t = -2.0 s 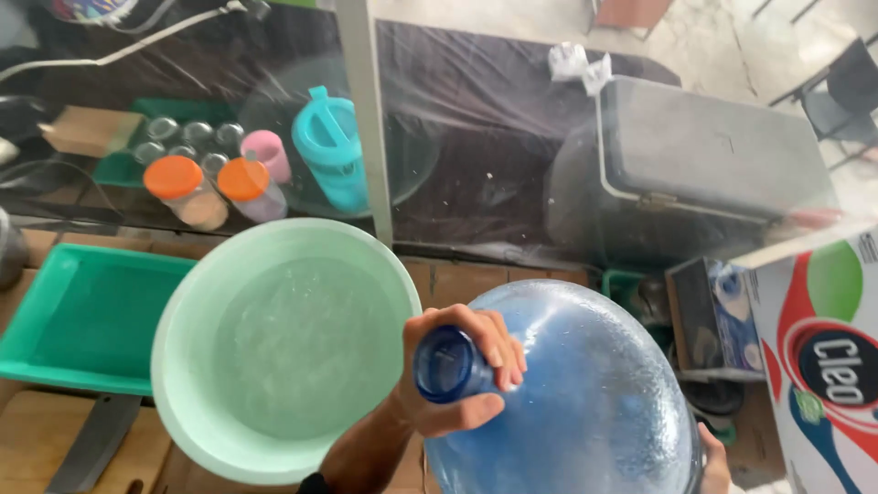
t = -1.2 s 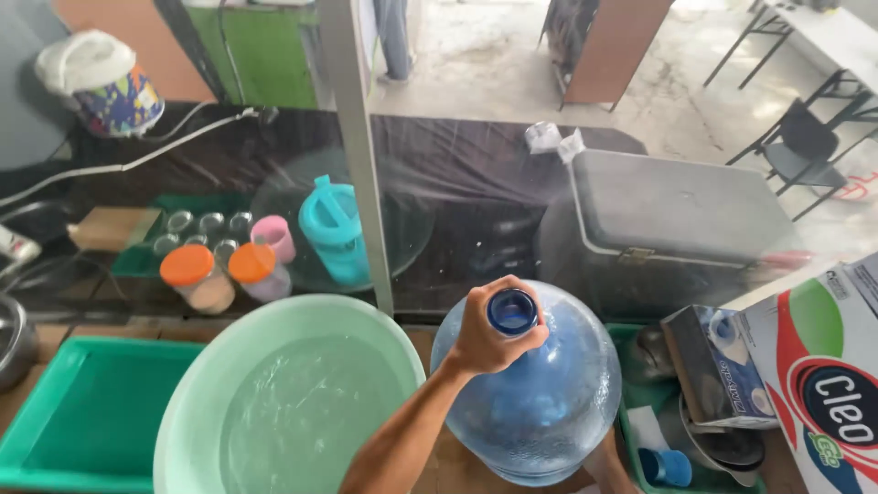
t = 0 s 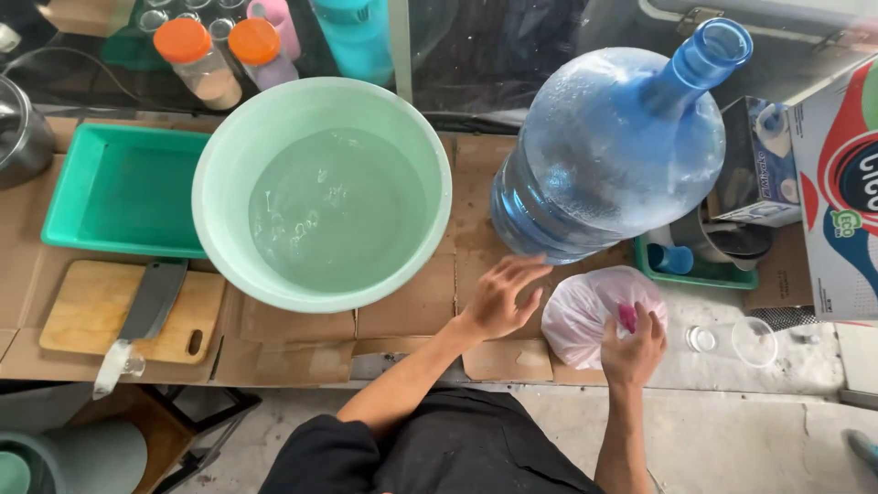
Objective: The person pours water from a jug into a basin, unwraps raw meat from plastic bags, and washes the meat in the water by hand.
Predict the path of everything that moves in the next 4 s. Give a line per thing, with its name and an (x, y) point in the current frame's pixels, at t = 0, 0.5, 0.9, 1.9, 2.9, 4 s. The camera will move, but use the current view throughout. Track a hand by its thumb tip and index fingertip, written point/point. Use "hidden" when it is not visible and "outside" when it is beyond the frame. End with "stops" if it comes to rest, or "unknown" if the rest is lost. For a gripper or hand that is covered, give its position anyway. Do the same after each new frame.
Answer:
white plastic bag: (598, 316) (580, 321) (488, 325) (346, 344) (342, 335) (349, 337)
pink plastic bag: (626, 317) (611, 320) (463, 342) (157, 373) (132, 348) hidden
left hand: (542, 292)/(551, 268) (477, 331)/(479, 311) (457, 352)/(451, 314) (340, 365)/(346, 345) (344, 359)/(343, 348) (341, 357)/(336, 352)
right hand: (607, 318)/(635, 302) (601, 318)/(627, 312) (516, 318)/(530, 309) (385, 333)/(381, 324) (357, 358)/(360, 343) (375, 345)/(377, 334)

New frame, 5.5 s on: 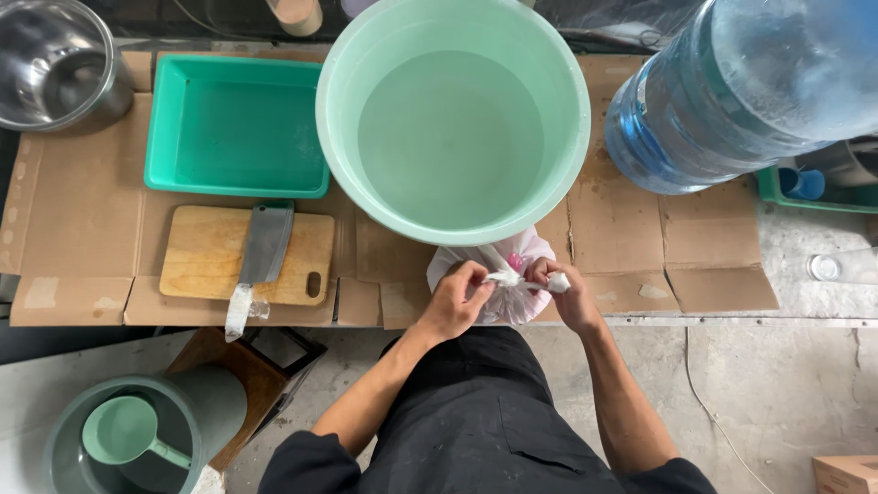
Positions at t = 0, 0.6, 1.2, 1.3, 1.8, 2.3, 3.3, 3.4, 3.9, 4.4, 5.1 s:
white plastic bag: (491, 277) (497, 279) (496, 281) (495, 280) (501, 281) (498, 286) (495, 266) (494, 266) (489, 289) (499, 314) (556, 333)
pink plastic bag: (516, 262) (516, 262) (516, 262) (516, 262) (516, 262) (516, 262) (516, 262) (485, 289) (479, 299) (517, 363) (696, 332)
left hand: (491, 286)/(486, 280) (484, 299)/(482, 271) (484, 314)/(479, 299) (499, 318)/(481, 304) (474, 310)/(471, 300) (467, 328)/(450, 313) (472, 305)/(479, 273) (467, 296)/(480, 256) (466, 257)/(475, 251) (465, 257)/(467, 246) (499, 259)/(502, 254)
right hand: (550, 271)/(546, 286) (521, 295)/(515, 271) (536, 298)/(534, 277) (528, 300)/(526, 283) (573, 266)/(573, 252) (581, 251)/(582, 257) (491, 295)/(512, 267) (488, 297)/(510, 263) (519, 267)/(524, 282) (561, 264)/(559, 300) (735, 264)/(732, 312)

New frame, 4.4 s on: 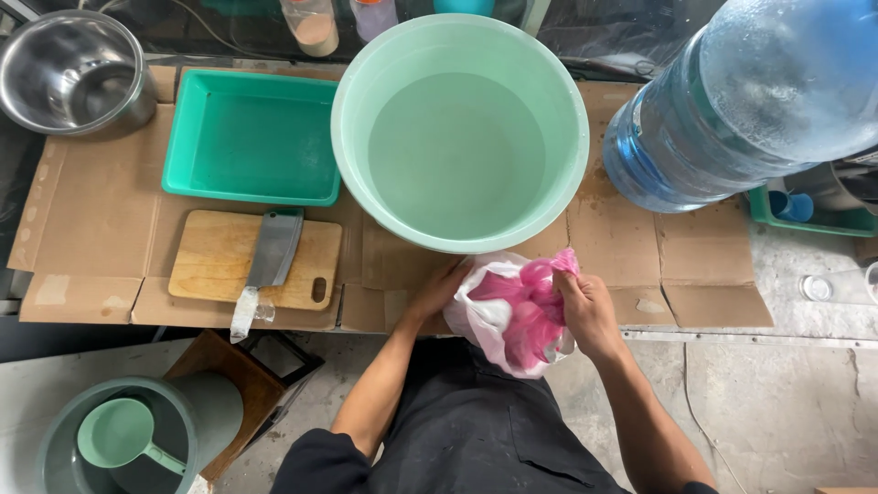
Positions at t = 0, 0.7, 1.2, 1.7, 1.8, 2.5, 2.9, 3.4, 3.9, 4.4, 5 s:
white plastic bag: (502, 313) (556, 332) (550, 321) (638, 289) (640, 291) (578, 264) (644, 239) stops
pink plastic bag: (527, 310) (684, 296) (728, 227) (779, 222) (788, 224) (718, 230) (822, 196) (815, 208) outside outside outside
left hand: (467, 265)/(469, 256) (500, 268)/(503, 264) (467, 278)/(454, 271) (532, 279)/(521, 254) (545, 296)/(536, 265) (522, 262)/(504, 244) (610, 299)/(599, 273) (585, 269)/(586, 261) (629, 240)/(634, 235) (614, 262)/(609, 235) (590, 260)/(602, 253)
right hand: (560, 269)/(559, 304) (724, 264)/(722, 311) outside/(836, 246) outside/(868, 255) outside/(854, 251) (651, 244)/(634, 254) (620, 268)/(613, 270) (615, 281)/(600, 273) (629, 259)/(629, 251) (613, 277)/(609, 245) (626, 258)/(632, 244)

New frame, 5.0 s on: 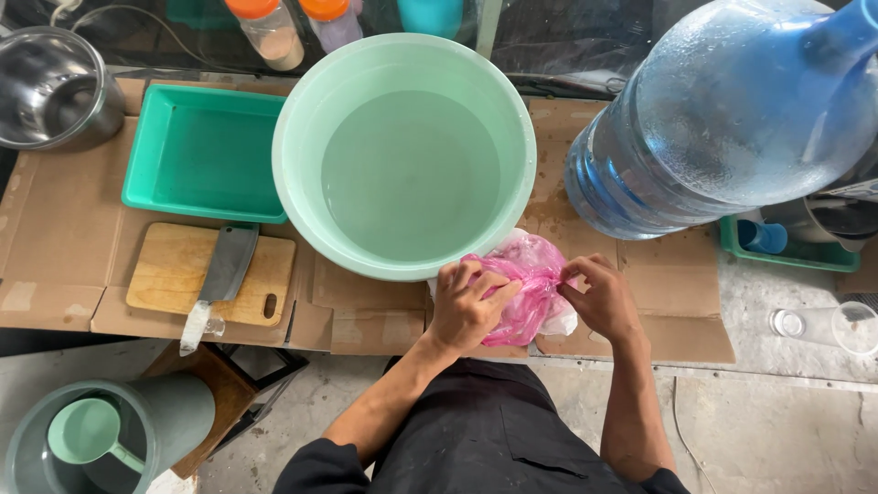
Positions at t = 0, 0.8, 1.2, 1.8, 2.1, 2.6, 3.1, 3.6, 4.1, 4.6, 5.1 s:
pink plastic bag: (519, 288) (509, 287) (518, 281) (518, 282) (520, 279) (512, 285) (505, 300) (507, 305) (502, 314) (498, 310) (505, 301)
left hand: (510, 290)/(520, 284) (456, 299)/(452, 291) (502, 288)/(493, 282) (506, 313)/(487, 296) (493, 291)/(484, 286) (460, 317)/(445, 312) (471, 372)/(483, 348) (421, 313)/(432, 318) (433, 327)/(461, 313) (395, 354)/(398, 292) (411, 372)/(427, 307)
right hand: (557, 286)/(562, 273) (565, 278)/(572, 262) (553, 279)/(556, 272) (547, 317)/(548, 282) (559, 291)/(551, 280) (643, 292)/(640, 275) (553, 355)/(543, 345) (510, 339)/(515, 304) (501, 338)/(498, 315) (494, 335)/(491, 316) (485, 302)/(486, 296)

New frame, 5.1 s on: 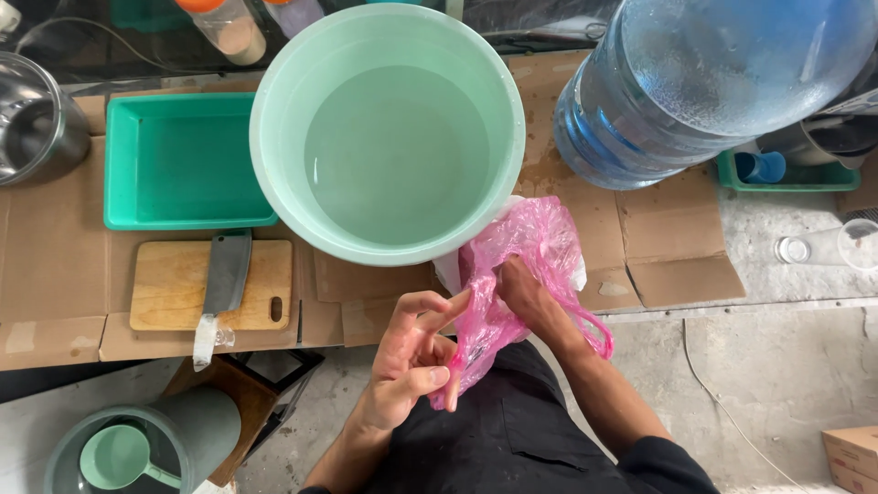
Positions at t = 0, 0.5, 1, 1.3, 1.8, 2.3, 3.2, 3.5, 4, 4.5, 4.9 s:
white plastic bag: (450, 269) (450, 269) (450, 269) (450, 269) (450, 269) (450, 269) (450, 269) (450, 269) (450, 269) (496, 283) (498, 269)
pink plastic bag: (519, 281) (519, 278) (522, 286) (526, 280) (538, 307) (528, 277) (545, 274) (542, 260) (586, 230) (537, 234) (576, 201)
small clear bag of raw meat: hidden hidden hidden (553, 276) (562, 250) (426, 195) stops
left hand: (440, 373)/(446, 304) (449, 358)/(457, 287) (459, 352)/(466, 278) (517, 333)/(499, 256) (517, 327)/(503, 267) (504, 327)/(492, 280) (517, 304)/(503, 275) (545, 298)/(531, 275) (544, 312)/(523, 240) (499, 264)/(493, 234) (488, 285)/(475, 250)
right hand: (495, 283)/(495, 278) (495, 293)/(499, 282) (518, 300)/(526, 298) (555, 304)/(572, 285) (612, 258)/(597, 230) (419, 200)/(442, 179) (618, 307)/(631, 245) (536, 299)/(562, 230) (575, 237)/(571, 243) (516, 265)/(539, 224) (588, 224)/(579, 220)

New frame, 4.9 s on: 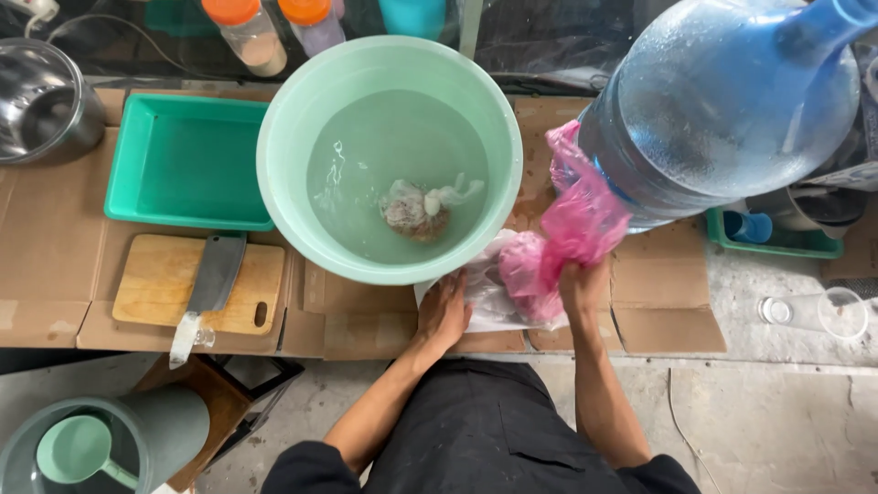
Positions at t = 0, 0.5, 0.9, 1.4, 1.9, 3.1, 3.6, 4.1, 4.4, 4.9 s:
white plastic bag: (483, 291) (495, 286) (491, 310) (455, 344) (453, 359) (452, 333) (453, 340) (470, 337) (471, 329) (480, 333)
pink plastic bag: (565, 233) (652, 239) (612, 247) (525, 274) (503, 291) (529, 283) (526, 301) (493, 304) (425, 307) (425, 325)
left hand: (472, 305)/(463, 270) (511, 299)/(504, 281) (484, 341)/(479, 332) (460, 340)/(431, 324) (454, 360)/(430, 370) (462, 339)/(468, 329) (463, 282)/(466, 271) (458, 286)/(469, 283) (484, 306)/(490, 303) (507, 348)/(508, 340)
right hand: (575, 257)/(566, 252) (650, 251)/(646, 244) (620, 273)/(604, 258) (546, 284)/(529, 276) (518, 309)/(508, 302) (528, 303)/(519, 297) (548, 320)/(518, 308) (462, 350)/(454, 339) (444, 329)/(443, 305) (460, 346)/(462, 329)

